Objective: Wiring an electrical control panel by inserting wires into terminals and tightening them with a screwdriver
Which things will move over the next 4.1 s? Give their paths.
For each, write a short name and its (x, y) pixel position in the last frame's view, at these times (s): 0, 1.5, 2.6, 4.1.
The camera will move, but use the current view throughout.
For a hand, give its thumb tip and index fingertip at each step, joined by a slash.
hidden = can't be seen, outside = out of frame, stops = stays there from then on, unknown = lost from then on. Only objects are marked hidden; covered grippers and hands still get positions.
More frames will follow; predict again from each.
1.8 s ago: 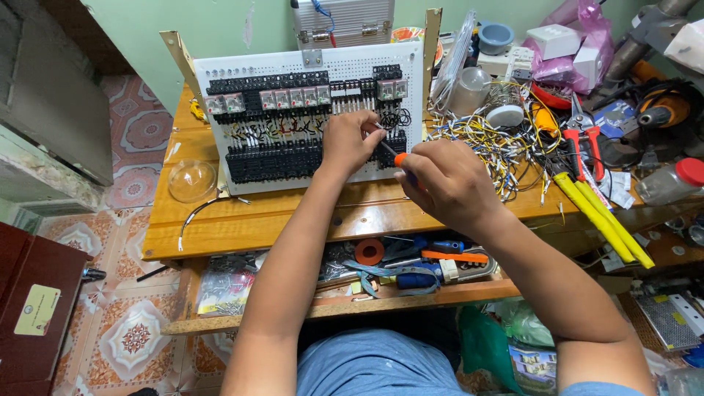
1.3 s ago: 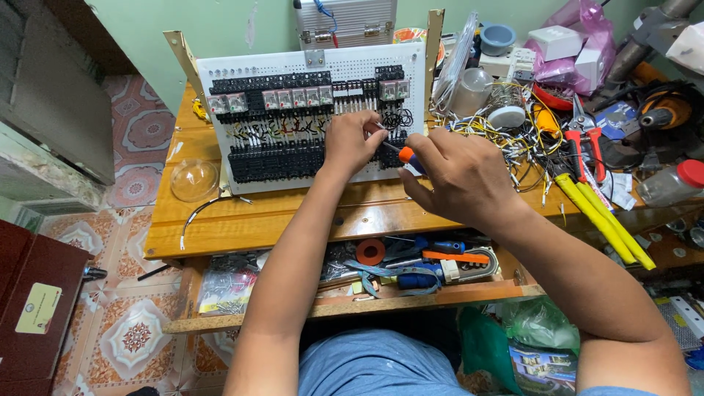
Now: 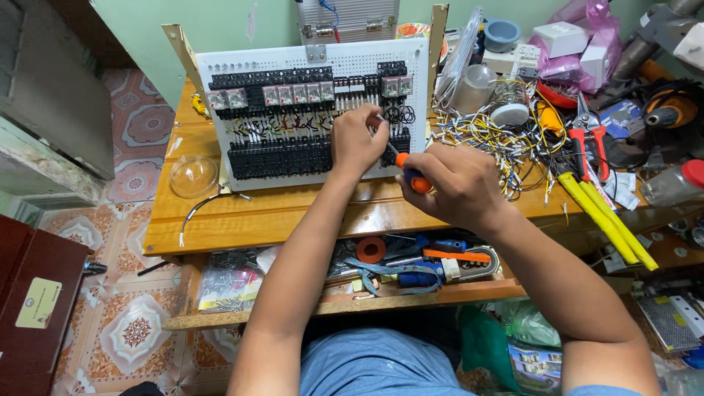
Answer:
right hand: (399, 174)/(406, 164) (398, 185)/(406, 170) stops

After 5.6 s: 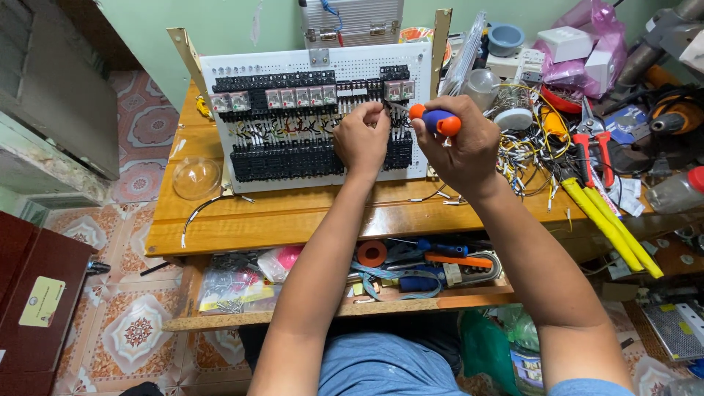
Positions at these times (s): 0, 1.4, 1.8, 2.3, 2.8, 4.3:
orange and blue screwdriver: (419, 112) (409, 111) (405, 108) (405, 107) (405, 106) (398, 116)
right hand: (417, 118)/(428, 107) (404, 116)/(409, 96) (398, 112)/(401, 90) (407, 110)/(405, 90) (400, 115)/(403, 83) (392, 120)/(398, 103)

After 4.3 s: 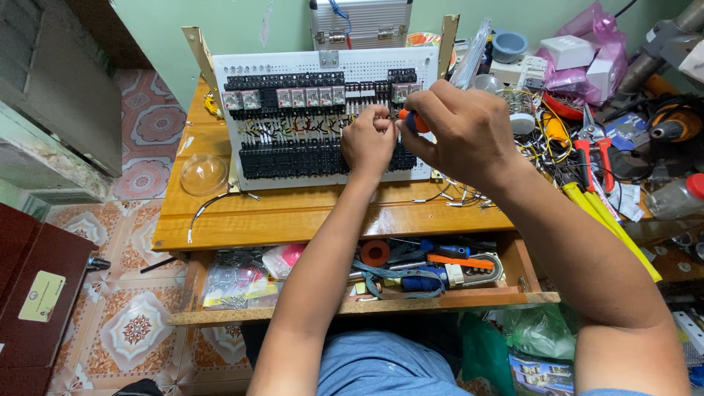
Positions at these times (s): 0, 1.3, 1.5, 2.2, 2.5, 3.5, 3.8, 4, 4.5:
orange and blue screwdriver: (408, 117) (484, 245) (487, 247) (521, 228) (553, 175) (555, 149) (534, 153) (460, 175) (425, 171)
short black wire with white ends: hidden hidden hidden hidden hidden hidden (493, 153) (413, 179) (383, 168)
left hand: (394, 124)/(389, 115) (393, 129)/(390, 119) (392, 128)/(390, 120) (389, 195)/(387, 192) (390, 197)/(390, 196) (391, 199)/(389, 199) (391, 201)/(391, 196) (384, 193)/(391, 179) (362, 171)/(370, 174)
right hand: (402, 120)/(408, 104) (474, 205)/(469, 227) (478, 205)/(474, 232) (503, 193)/(499, 207) (530, 180)/(535, 173) (534, 150)/(535, 147) (503, 157)/(503, 143) (429, 185)/(429, 173) (397, 179)/(397, 165)

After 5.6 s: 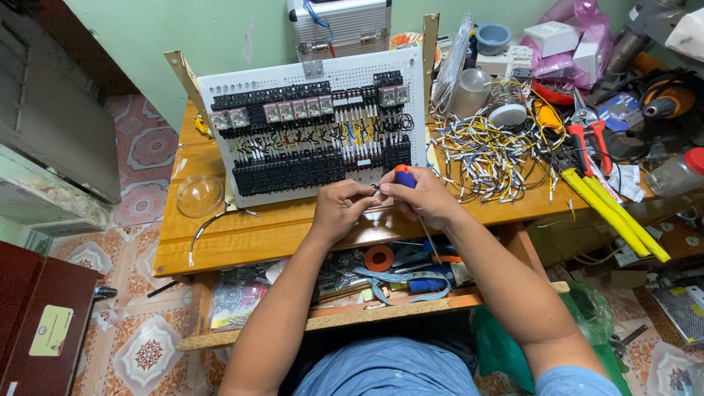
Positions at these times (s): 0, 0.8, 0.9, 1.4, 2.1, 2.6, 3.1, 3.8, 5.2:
orange and blue screwdriver: (407, 183) (407, 181) (407, 180) (405, 183) (405, 185) (406, 183) (402, 189) (397, 191) (394, 197)
short black wire with white ends: (375, 190) (377, 196) (377, 196) (379, 200) (376, 203) (377, 198) (373, 189) (365, 176) (371, 176)
left hand: (380, 199)/(376, 191) (374, 190)/(376, 184) (373, 190)/(375, 184) (378, 197)/(378, 194) (372, 186)/(375, 203) (374, 189)/(379, 186) (369, 183)/(371, 180) (356, 177)/(357, 183) (366, 178)/(362, 178)

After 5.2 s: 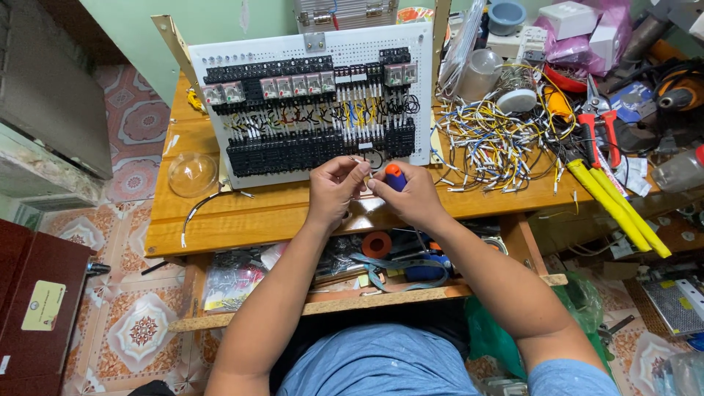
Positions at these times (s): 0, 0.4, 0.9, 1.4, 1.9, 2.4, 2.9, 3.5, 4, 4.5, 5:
short black wire with white ends: (373, 160) (372, 162) (369, 164) (370, 168) (364, 161) (369, 161) (371, 163) (375, 166) (374, 167) (375, 162) (341, 117)
left hand: (368, 162)/(364, 161) (369, 166)/(366, 158) (366, 167)/(364, 163) (373, 167)/(367, 160) (362, 161)/(358, 156) (370, 163)/(362, 158) (370, 165)/(367, 157) (366, 163)/(367, 161) (365, 161)/(366, 160) (369, 170)/(366, 159) (336, 119)/(334, 113)
right hand: (372, 184)/(377, 182) (368, 184)/(373, 185) (368, 187)/(375, 192) (372, 187)/(384, 189) (370, 177)/(373, 182) (379, 187)/(381, 190) (370, 188)/(375, 194) (378, 171)/(377, 154) (377, 176)/(379, 161) (379, 170)/(380, 155) (379, 173)/(376, 160)

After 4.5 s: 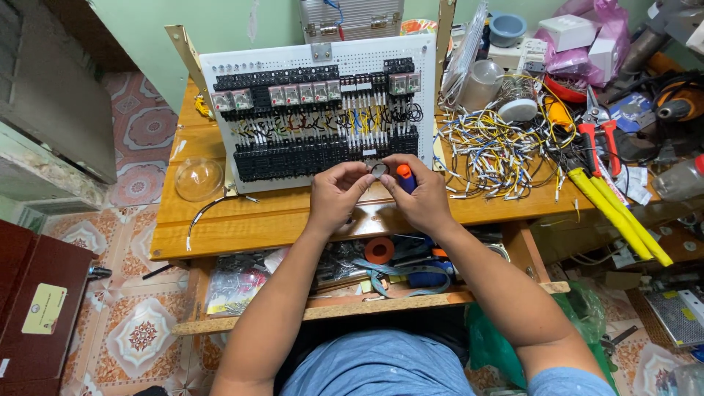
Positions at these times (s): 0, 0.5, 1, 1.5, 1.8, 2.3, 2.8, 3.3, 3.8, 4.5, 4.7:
orange and blue screwdriver: (407, 183) (405, 185) (403, 185) (400, 187) (400, 187) (399, 187) (401, 185) (392, 162) (370, 164) (358, 158) (346, 162)
short black wire with white ends: (378, 169) (346, 125) stops
left hand: (373, 177)/(369, 166) (340, 126)/(339, 121) (344, 129)/(342, 124) (343, 130)/(340, 122) stops
right hand: (383, 177)/(384, 162) (382, 180)/(380, 167) (379, 182)/(378, 169) (379, 183)/(378, 173) (379, 185)/(378, 175) (379, 185)/(376, 175) (383, 184)/(377, 182) (391, 180)/(399, 163) (365, 181)/(369, 168) (348, 176)/(350, 162) (351, 176)/(342, 167)

